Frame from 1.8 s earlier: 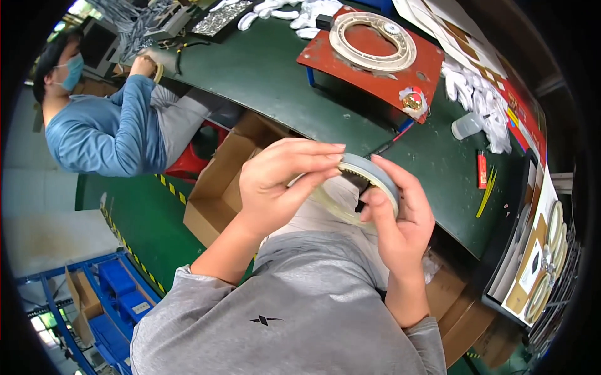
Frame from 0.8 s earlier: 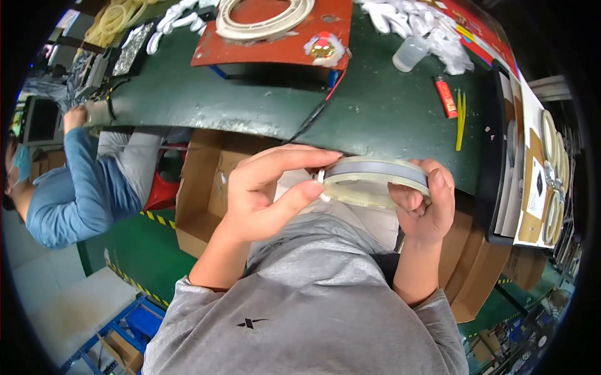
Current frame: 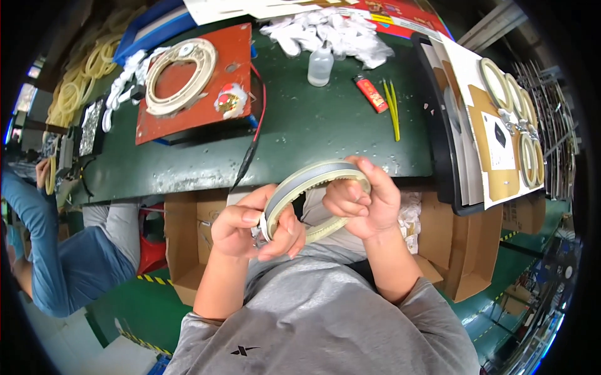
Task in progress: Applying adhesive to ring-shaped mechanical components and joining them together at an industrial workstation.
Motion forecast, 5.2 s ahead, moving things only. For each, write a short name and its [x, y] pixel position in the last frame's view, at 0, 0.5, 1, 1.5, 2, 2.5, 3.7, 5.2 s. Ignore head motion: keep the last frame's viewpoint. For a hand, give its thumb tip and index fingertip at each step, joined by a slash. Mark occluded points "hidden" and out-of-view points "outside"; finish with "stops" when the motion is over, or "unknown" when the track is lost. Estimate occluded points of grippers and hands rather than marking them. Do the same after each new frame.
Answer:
cream toothed ring with gray strap: [315, 202] [278, 191] [289, 171] [291, 169] [292, 168] [292, 168] [294, 168] [319, 177]
small translucent glue bottle: [320, 66] [320, 66] [325, 67] [377, 145] [384, 155] [378, 153] [405, 151] [388, 152]
left hand: [252, 213]/[287, 229] [224, 188]/[243, 205] [246, 166]/[263, 172] [247, 163]/[266, 170] [247, 165]/[267, 171] [248, 165]/[268, 171] [246, 167]/[267, 173] [332, 220]/[333, 211]
right hand: [363, 156]/[360, 190] [325, 113]/[306, 134] [319, 74]/[342, 51] [384, 141]/[376, 119] [387, 155]/[384, 137] [377, 153]/[380, 135] [430, 151]/[402, 131] [394, 142]/[389, 134]

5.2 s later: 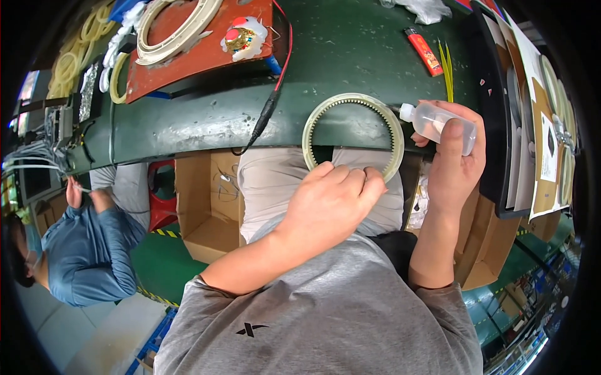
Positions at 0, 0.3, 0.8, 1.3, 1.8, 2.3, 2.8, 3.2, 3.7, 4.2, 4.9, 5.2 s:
cream toothed ring with gray strap: [353, 142] [351, 142] [353, 144] [354, 141] [338, 196] [482, 309] [546, 171] [560, 178] [564, 195] [564, 185] [558, 172] [560, 170]
small translucent glue bottle: [441, 127] [439, 127] [456, 129] [416, 65] [385, 41] stops
left hand: [361, 193]/[365, 183] [361, 193]/[365, 183] [374, 192]/[368, 180] [372, 190]/[366, 181] [250, 198]/[287, 187] [431, 283]/[467, 204] [324, 146]/[327, 145] [321, 140]/[324, 142] [327, 138]/[329, 142] [330, 137]/[331, 143] [323, 143]/[323, 148] [324, 144]/[326, 148]
right hand: [452, 117]/[443, 104] [454, 122]/[438, 106] [479, 128]/[451, 105] [394, 73]/[420, 44] [392, 76]/[421, 53] [492, 286]/[496, 269] [559, 158]/[559, 145] [541, 177]/[551, 162] [520, 187]/[532, 166] [554, 169]/[558, 157] [547, 163]/[548, 153] [547, 167]/[549, 157]

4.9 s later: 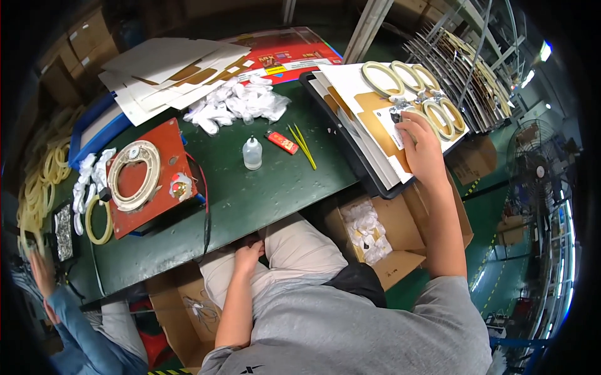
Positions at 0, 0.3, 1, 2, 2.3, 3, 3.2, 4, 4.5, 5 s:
cream toothed ring with gray strap: [100, 218] [100, 218] [100, 218] [95, 225] [79, 213] [133, 177] stops
left hand: [259, 240]/[262, 245] [260, 241]/[264, 243] [265, 238]/[268, 242] [108, 237]/[97, 236] [102, 237]/[88, 234] [136, 204]/[111, 195] [119, 190]/[96, 188] [200, 209]/[176, 180] [289, 261]/[283, 233] [349, 290]/[361, 238]
right hand: [406, 132]/[402, 126] [408, 134]/[405, 127] [303, 252]/[301, 252] [259, 333]/[259, 331] [259, 335]/[260, 332] [259, 331]/[260, 329] [260, 331]/[261, 329] [259, 330]/[259, 328] [260, 327]/[258, 326] [261, 333]/[259, 332]

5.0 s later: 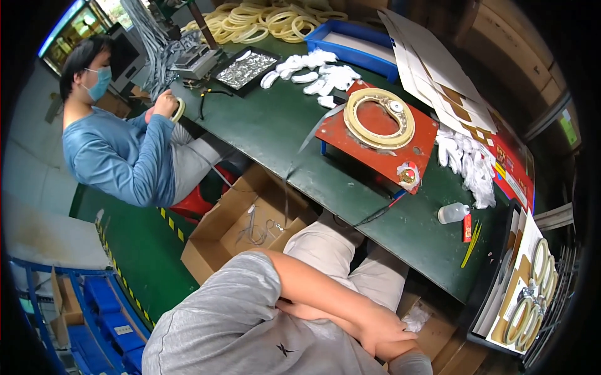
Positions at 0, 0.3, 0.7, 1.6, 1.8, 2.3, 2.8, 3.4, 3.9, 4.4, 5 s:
left hand: [368, 352]/[417, 335] [377, 354]/[421, 344] [375, 349]/[407, 340] [376, 350]/[390, 349] [374, 347]/[387, 345] [379, 251]/[375, 259] unknown
right hand: [283, 301]/[280, 297] [276, 304]/[272, 300] [273, 305]/[269, 302] [270, 305]/[263, 301] [269, 307]/[261, 304] [267, 308]/[259, 305] [286, 307]/[281, 299] [299, 304]/[299, 288] stops

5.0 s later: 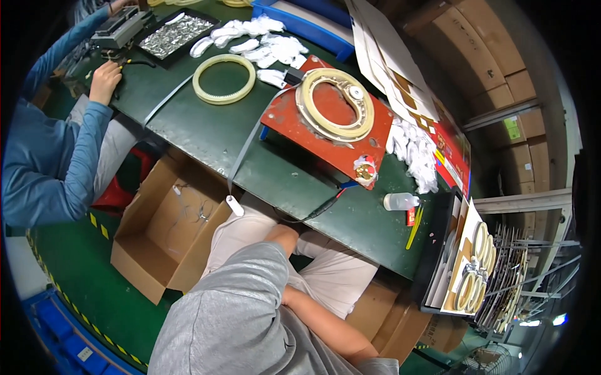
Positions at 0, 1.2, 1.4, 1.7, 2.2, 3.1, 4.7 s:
cream toothed ring with gray strap: [335, 104] [335, 104] [335, 104] [335, 104] [338, 100] [345, 92] [345, 267]
left hand: [345, 233]/[349, 220] [303, 258]/[306, 248] [289, 232]/[302, 227] [318, 66]/[308, 47] [316, 72]/[319, 55] [322, 64]/[320, 47] [315, 270]/[324, 250]
right hand: [248, 294]/[245, 277] [223, 293]/[216, 293] [220, 292]/[217, 295] [217, 287]/[215, 291] [221, 283]/[218, 287] [219, 281]/[216, 285] [396, 269]/[373, 281]

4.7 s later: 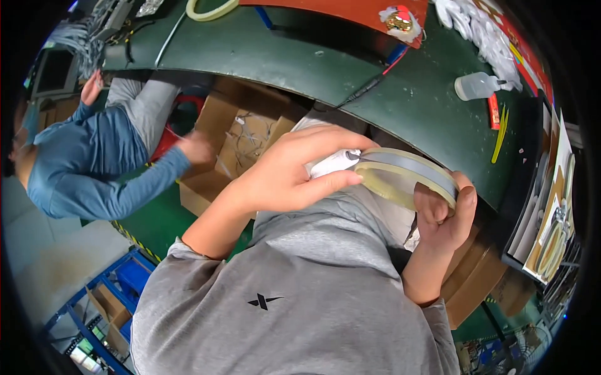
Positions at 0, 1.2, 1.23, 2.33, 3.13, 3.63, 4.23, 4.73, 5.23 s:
cream toothed ring with gray strap: [406, 180] [402, 194] [400, 196] [406, 154] [408, 153] [407, 154] [412, 152] [419, 186] [419, 188]
cream toothed ring with gray strap: [213, 5] [213, 5] [213, 5] outside outside stops
left hand: [357, 179]/[370, 151] [373, 192]/[394, 169] [373, 193]/[395, 170] [207, 14]/[190, 14] outside outside [377, 56]/[407, 17] [410, 188]/[423, 164] [381, 179]/[405, 202]
right hand: [473, 189]/[442, 205] [445, 201]/[416, 213] [432, 198]/[408, 211] [443, 148]/[437, 169] [440, 149]/[435, 170] [448, 150]/[437, 171] [455, 151]/[443, 171] [402, 188]/[412, 197] [473, 157]/[443, 174]

